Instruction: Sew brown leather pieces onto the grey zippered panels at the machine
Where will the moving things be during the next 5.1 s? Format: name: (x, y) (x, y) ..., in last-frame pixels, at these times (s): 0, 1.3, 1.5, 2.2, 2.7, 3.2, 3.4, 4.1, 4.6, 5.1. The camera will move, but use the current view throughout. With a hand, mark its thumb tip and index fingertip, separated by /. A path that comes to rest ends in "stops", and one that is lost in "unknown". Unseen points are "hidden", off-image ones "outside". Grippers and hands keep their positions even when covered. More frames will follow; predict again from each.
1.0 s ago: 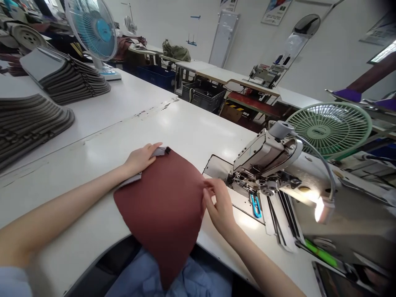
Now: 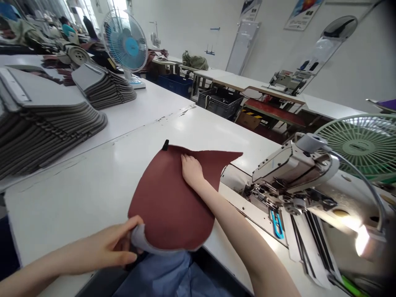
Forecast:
brown leather piece with grey backing: (173, 198) (180, 249) (199, 252) (212, 253) (213, 255) (211, 258) (211, 260) (210, 259) (216, 259) (219, 257)
grey zippered panel: (28, 87) (197, 173) (203, 178) (219, 182) (220, 181) (221, 183) (222, 184) (223, 184) (228, 183) (228, 182)
left hand: (132, 260)/(149, 232) (215, 189)/(227, 186) (228, 212)/(234, 203) (229, 214)/(239, 210) (230, 215)/(239, 210) (237, 217)/(244, 208) (239, 218)/(245, 209) (238, 217)/(243, 210) (242, 213)/(247, 210) (241, 206)/(243, 209)
right hand: (184, 165)/(181, 158) (218, 208)/(211, 194) (231, 230)/(221, 215) (231, 234)/(226, 224) (231, 233)/(227, 225) (236, 235)/(232, 227) (237, 236)/(233, 229) (237, 238)/(233, 230) (243, 238)/(237, 222) (245, 233)/(237, 215)

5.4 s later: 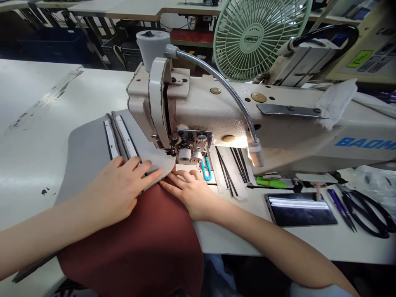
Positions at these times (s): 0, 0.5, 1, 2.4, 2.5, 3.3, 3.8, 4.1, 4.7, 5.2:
brown leather piece with grey backing: (139, 246) (132, 247) (131, 250) (129, 222) (122, 225) (124, 223) (126, 226) (129, 220) (135, 213) (138, 215)
grey zippered panel: (102, 163) (100, 161) (96, 160) (96, 152) (99, 149) (104, 151) (101, 150) (100, 151) (103, 150) (104, 149)
left hand: (135, 188)/(162, 172) (142, 175)/(162, 171) (162, 171)/(169, 170) (125, 203)/(144, 184) (139, 188)/(139, 187) (154, 184)/(172, 171) (155, 185)/(170, 168) (159, 178)/(173, 165) (161, 174)/(171, 161) (163, 174)/(171, 165)
right hand: (179, 201)/(162, 181) (175, 193)/(164, 178) (168, 191)/(163, 177) (153, 231)/(146, 213) (152, 238)/(142, 219) (150, 230)/(145, 215) (153, 236)/(148, 217) (157, 228)/(154, 213) (164, 212)/(154, 202) (163, 211)/(156, 202)

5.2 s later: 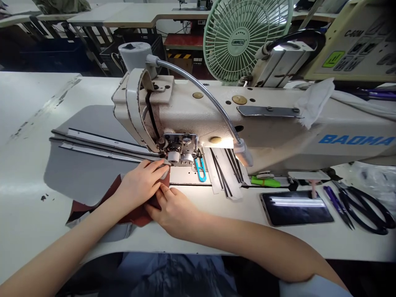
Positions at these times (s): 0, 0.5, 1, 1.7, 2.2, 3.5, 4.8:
brown leather piece with grey backing: (133, 217) (128, 214) (131, 202) (125, 206) (108, 202) (116, 156) (120, 145)
grey zippered panel: (99, 154) (95, 154) (94, 153) (94, 150) (79, 139) (95, 121) (98, 115)
left hand: (158, 176)/(166, 167) (157, 177)/(167, 170) (159, 167)/(162, 168) (154, 170)/(162, 170) (154, 199)/(166, 188) (156, 167)/(162, 172) (161, 152)/(168, 152)
right hand: (158, 213)/(151, 204) (159, 212)/(149, 202) (159, 201)/(149, 193) (158, 188)/(155, 185) (146, 237)/(146, 214) (146, 202)/(150, 181) (150, 185)/(153, 165)

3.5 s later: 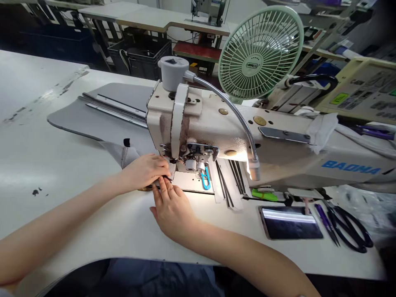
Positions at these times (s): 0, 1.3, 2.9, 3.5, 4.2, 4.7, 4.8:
brown leather piece with grey backing: (124, 157) (127, 145) outside outside (36, 274) (25, 291) (21, 295)
grey zippered panel: (108, 120) (109, 112) (53, 171) (85, 176) (103, 171) (97, 172) (95, 173)
white plastic strip with black edge: hidden hidden hidden hidden hidden (220, 172) (226, 179)
left hand: (162, 172)/(167, 177) (167, 156)/(173, 157) unknown
right hand: (149, 207)/(155, 185) (153, 188)/(158, 168) (139, 179)/(139, 179) (151, 197)/(148, 194) (170, 192)/(166, 190) (227, 176)/(228, 183) (238, 195)/(237, 201)

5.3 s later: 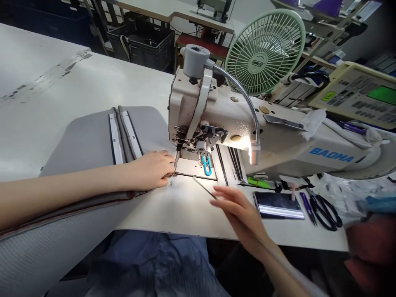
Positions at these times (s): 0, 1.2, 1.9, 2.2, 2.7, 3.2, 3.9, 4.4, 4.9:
brown leather piece with grey backing: (56, 243) (78, 225) (71, 227) (68, 229) (73, 225) (76, 223) (77, 228) (102, 227) (105, 230)
grey zippered panel: (111, 154) (121, 148) (119, 150) (118, 146) (119, 147) (118, 141) (116, 144) (113, 139) (117, 135)
white plastic strip with black edge: (232, 217) (168, 222) (167, 221) (168, 218) (166, 218) (167, 221) (159, 219) (166, 208) (168, 203)
left hand: (165, 176)/(161, 179) (168, 174)/(162, 178) (171, 174)/(163, 177) (171, 170)/(164, 172) (172, 170)/(165, 172) (166, 169)/(170, 163) (170, 165)/(172, 166) (177, 162)/(174, 165) (170, 176)/(176, 166)
right hand: (226, 208)/(211, 207) (172, 187)/(167, 179) (172, 184)/(169, 179) (173, 182)/(169, 176) (173, 184)/(168, 177) (167, 189)/(163, 184) (163, 217)/(162, 191) (169, 200)/(168, 179) (160, 237)/(166, 196)

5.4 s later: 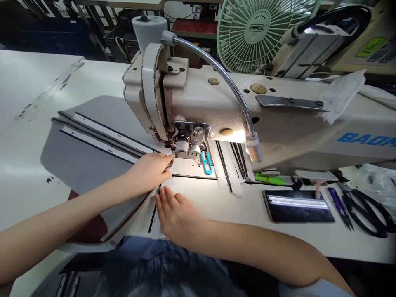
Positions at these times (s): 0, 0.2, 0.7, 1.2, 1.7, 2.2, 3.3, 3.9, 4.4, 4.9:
brown leather piece with grey backing: (102, 224) (103, 224) (90, 196) (92, 188) (94, 187) (97, 175) (121, 149) (131, 136) (128, 137) (112, 132)
grey zippered panel: (96, 147) (99, 146) (98, 143) (97, 138) (99, 133) (104, 129) (109, 108) (108, 99) (107, 100) (107, 103)
white plastic strip with black edge: (158, 202) (161, 199) (166, 185) (169, 172) (170, 172) (171, 167) hidden hidden hidden hidden
left hand: (166, 167)/(170, 164) (164, 171)/(170, 160) (163, 175)/(171, 161) (164, 166)/(171, 164) (164, 166)/(170, 167) (165, 178)/(166, 172) (163, 157)/(168, 159) (163, 156)/(172, 156) (161, 156)/(168, 161) (149, 135)/(150, 128)
right hand: (162, 211)/(157, 196) (166, 208)/(161, 195) (167, 200)/(165, 196) (168, 188)/(166, 186) (167, 187)/(166, 186) (170, 183)/(170, 184) (176, 166)/(173, 164) (176, 165)/(170, 165) stops

